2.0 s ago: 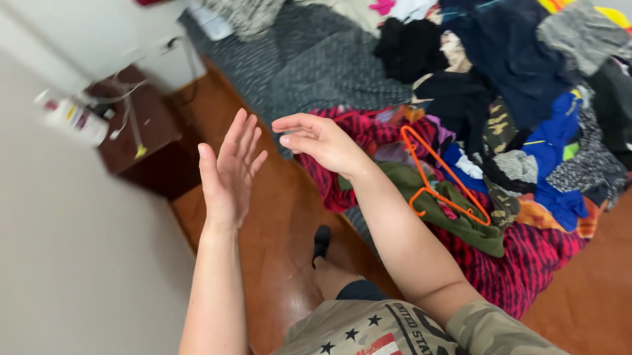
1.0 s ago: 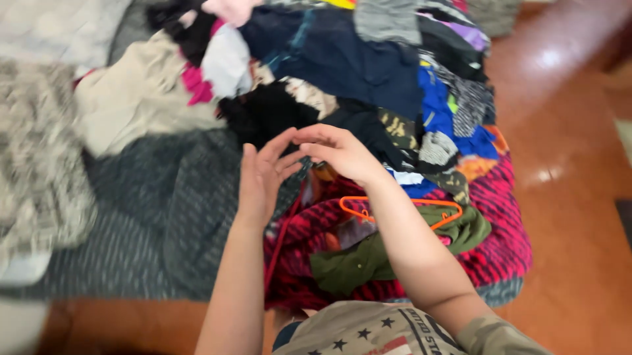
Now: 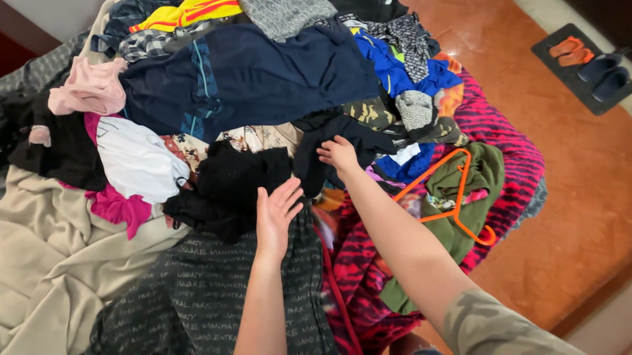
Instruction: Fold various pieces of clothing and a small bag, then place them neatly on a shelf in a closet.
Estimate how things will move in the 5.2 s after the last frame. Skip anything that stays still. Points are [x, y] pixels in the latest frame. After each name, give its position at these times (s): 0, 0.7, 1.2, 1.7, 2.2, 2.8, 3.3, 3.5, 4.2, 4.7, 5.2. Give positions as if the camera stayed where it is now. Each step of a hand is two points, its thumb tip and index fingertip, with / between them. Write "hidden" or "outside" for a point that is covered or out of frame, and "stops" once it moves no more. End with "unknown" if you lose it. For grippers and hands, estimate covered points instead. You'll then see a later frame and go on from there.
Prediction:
dark navy shorts: [334, 141] [335, 154] [407, 179] [442, 186] [472, 213] [494, 130] [547, 161] [576, 162] [437, 202] [469, 216] [409, 232]
left hand: [259, 191]/[294, 179] [296, 152]/[307, 140] [395, 130]/[399, 118] [478, 80]/[486, 70] [607, 58]/outside outside [552, 93]/outside [471, 115]/[431, 29] [428, 172]/[427, 161] [446, 169]/[450, 154] [407, 172]/[389, 148]
right hand: [325, 143]/[331, 136] [366, 168]/[352, 154] [436, 145]/[427, 137] [481, 195]/[500, 130] [540, 132]/[487, 111] outside outside outside [503, 179]/[470, 149] [540, 188]/[557, 167] [441, 190]/[416, 192]

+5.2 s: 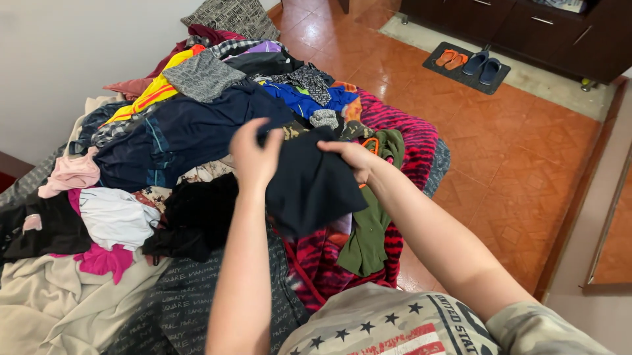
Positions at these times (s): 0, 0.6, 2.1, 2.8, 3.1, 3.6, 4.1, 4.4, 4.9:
dark navy shorts: [311, 182] [342, 142] outside [614, 29] outside outside outside outside outside
left hand: [279, 135]/[267, 127] [312, 151]/[311, 135] [619, 114]/[610, 85] [597, 19]/[592, 1] outside outside outside outside outside
right hand: [318, 147]/[310, 157] [406, 127]/[366, 130] outside outside outside outside outside outside outside

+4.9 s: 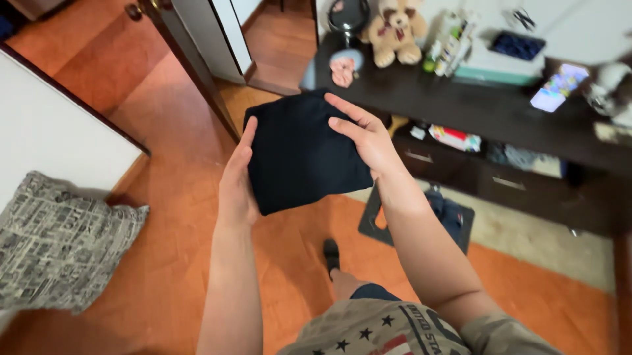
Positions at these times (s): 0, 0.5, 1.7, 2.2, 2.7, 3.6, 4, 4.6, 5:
dark navy shorts: [305, 152] [260, 34] outside outside outside outside outside outside outside
left hand: [248, 147]/[256, 120] [217, 35]/[224, 22] outside outside outside outside outside outside outside
right hand: [333, 123]/[325, 99] [286, 25]/[281, 8] outside outside outside outside outside outside outside

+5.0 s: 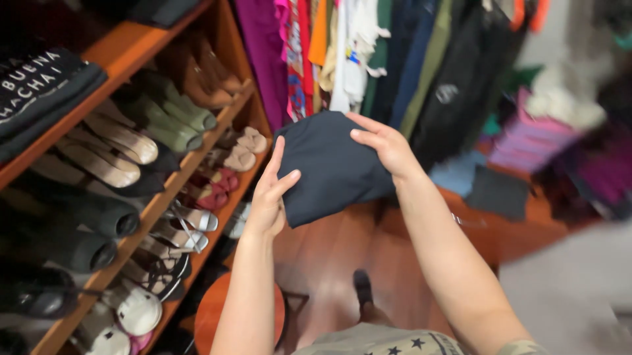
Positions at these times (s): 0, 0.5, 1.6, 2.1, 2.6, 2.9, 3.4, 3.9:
dark navy shorts: [331, 168] [277, 112] outside [171, 13] outside outside hidden hidden
left hand: [300, 176]/[285, 138] [255, 123]/[230, 102] [139, 2]/outside [149, 14]/outside [152, 28]/[123, 14] [136, 72]/[117, 69] [167, 213]/[115, 242] outside
right hand: [354, 134]/[346, 116] [283, 81]/[269, 76] outside [149, 23]/outside [151, 24]/[135, 4] [145, 61]/[121, 45] [146, 214]/[111, 218] outside

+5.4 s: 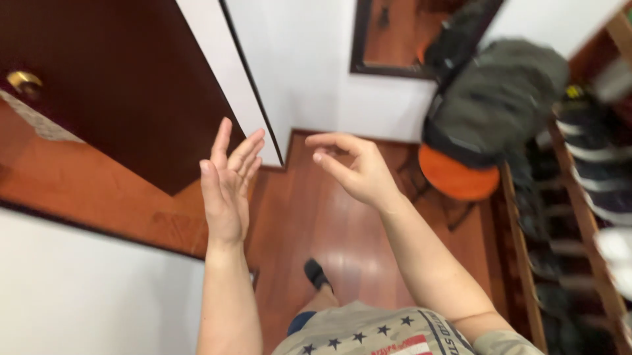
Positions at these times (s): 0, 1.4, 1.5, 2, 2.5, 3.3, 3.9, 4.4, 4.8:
left hand: [201, 160]/[227, 120] [43, 58]/[71, 56] [27, 67]/[54, 63] outside outside outside outside outside unknown
right hand: [318, 158]/[309, 141] [94, 56]/[79, 51] [78, 63]/[62, 59] outside outside outside outside outside outside

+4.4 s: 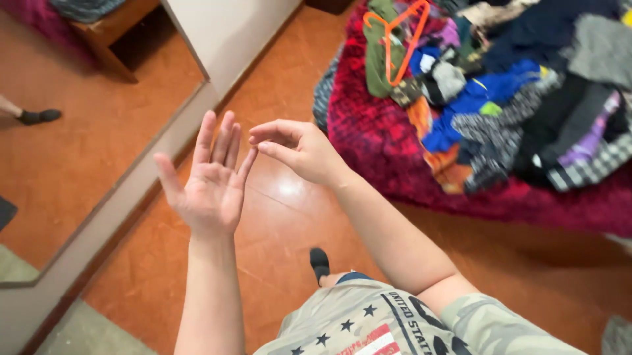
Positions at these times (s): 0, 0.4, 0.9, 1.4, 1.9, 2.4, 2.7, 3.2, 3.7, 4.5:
left hand: [153, 159]/[213, 114] [134, 49]/[179, 29] outside outside outside outside outside outside outside outside
right hand: [263, 147]/[254, 135] [226, 63]/[219, 55] outside outside outside outside outside outside outside outside

